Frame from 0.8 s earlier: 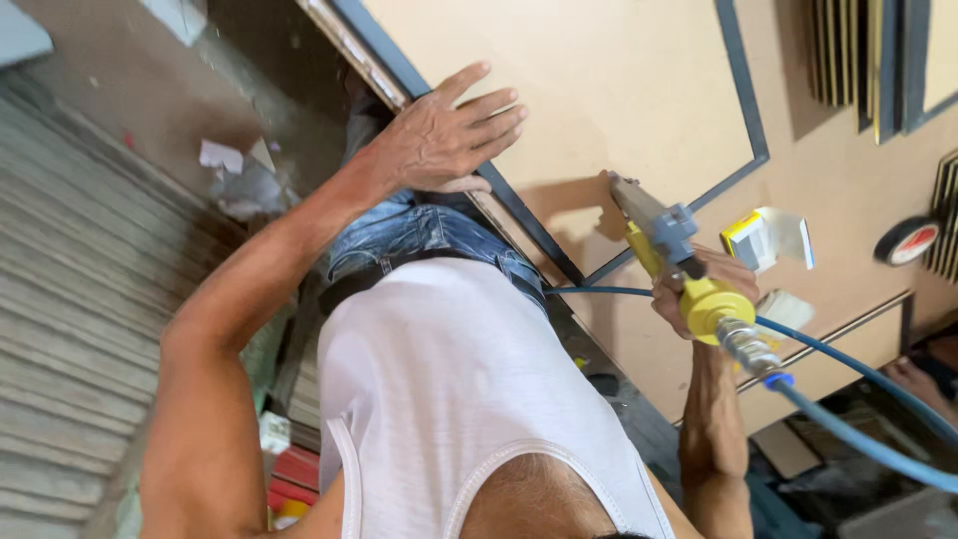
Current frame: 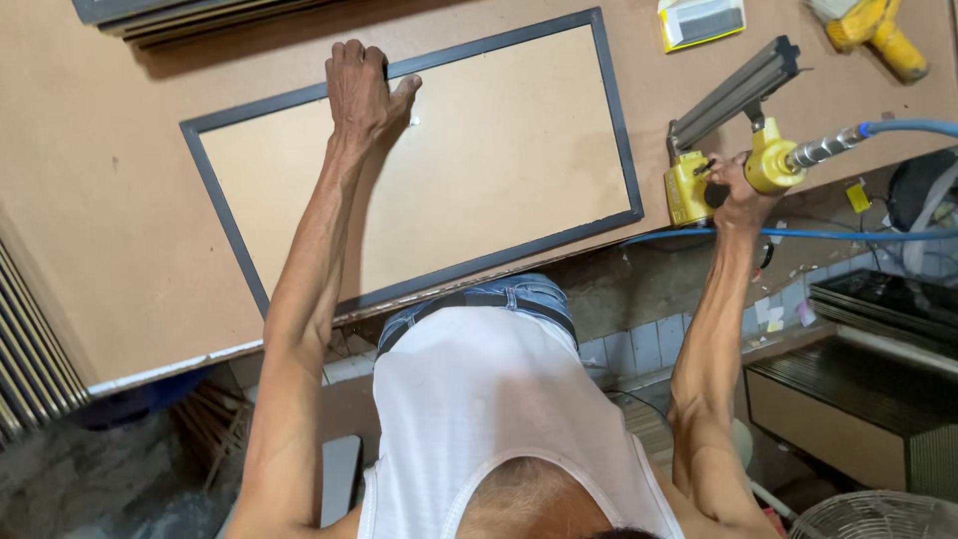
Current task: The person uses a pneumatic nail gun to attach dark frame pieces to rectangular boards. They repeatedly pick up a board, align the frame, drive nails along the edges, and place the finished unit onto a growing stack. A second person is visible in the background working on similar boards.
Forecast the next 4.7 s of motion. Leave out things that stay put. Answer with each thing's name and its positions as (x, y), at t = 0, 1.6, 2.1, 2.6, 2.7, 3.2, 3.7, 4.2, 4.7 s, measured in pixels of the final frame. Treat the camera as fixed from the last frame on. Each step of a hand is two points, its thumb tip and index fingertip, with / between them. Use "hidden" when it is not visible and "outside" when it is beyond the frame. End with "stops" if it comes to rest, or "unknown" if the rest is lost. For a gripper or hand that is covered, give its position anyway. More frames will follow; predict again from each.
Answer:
yellow pneumatic nail gun: (726, 162) (727, 158) (729, 159) (720, 172) (722, 175) (722, 170) (706, 232) (644, 212) (564, 187)
dark-framed board with calligraphy front: (419, 168) hidden hidden outside outside outside stops
dark-framed rectangular board: hidden (417, 185) (417, 185) (417, 185) (417, 185) (417, 185) (421, 200) (408, 198) (445, 194)
right hand: (729, 159)/(748, 151) (735, 166)/(747, 157) (732, 167)/(743, 164) (721, 180)/(736, 177) (719, 185)/(735, 180) (720, 194)/(735, 175) (713, 258)/(728, 243) (637, 218)/(644, 211) (541, 176)/(548, 173)

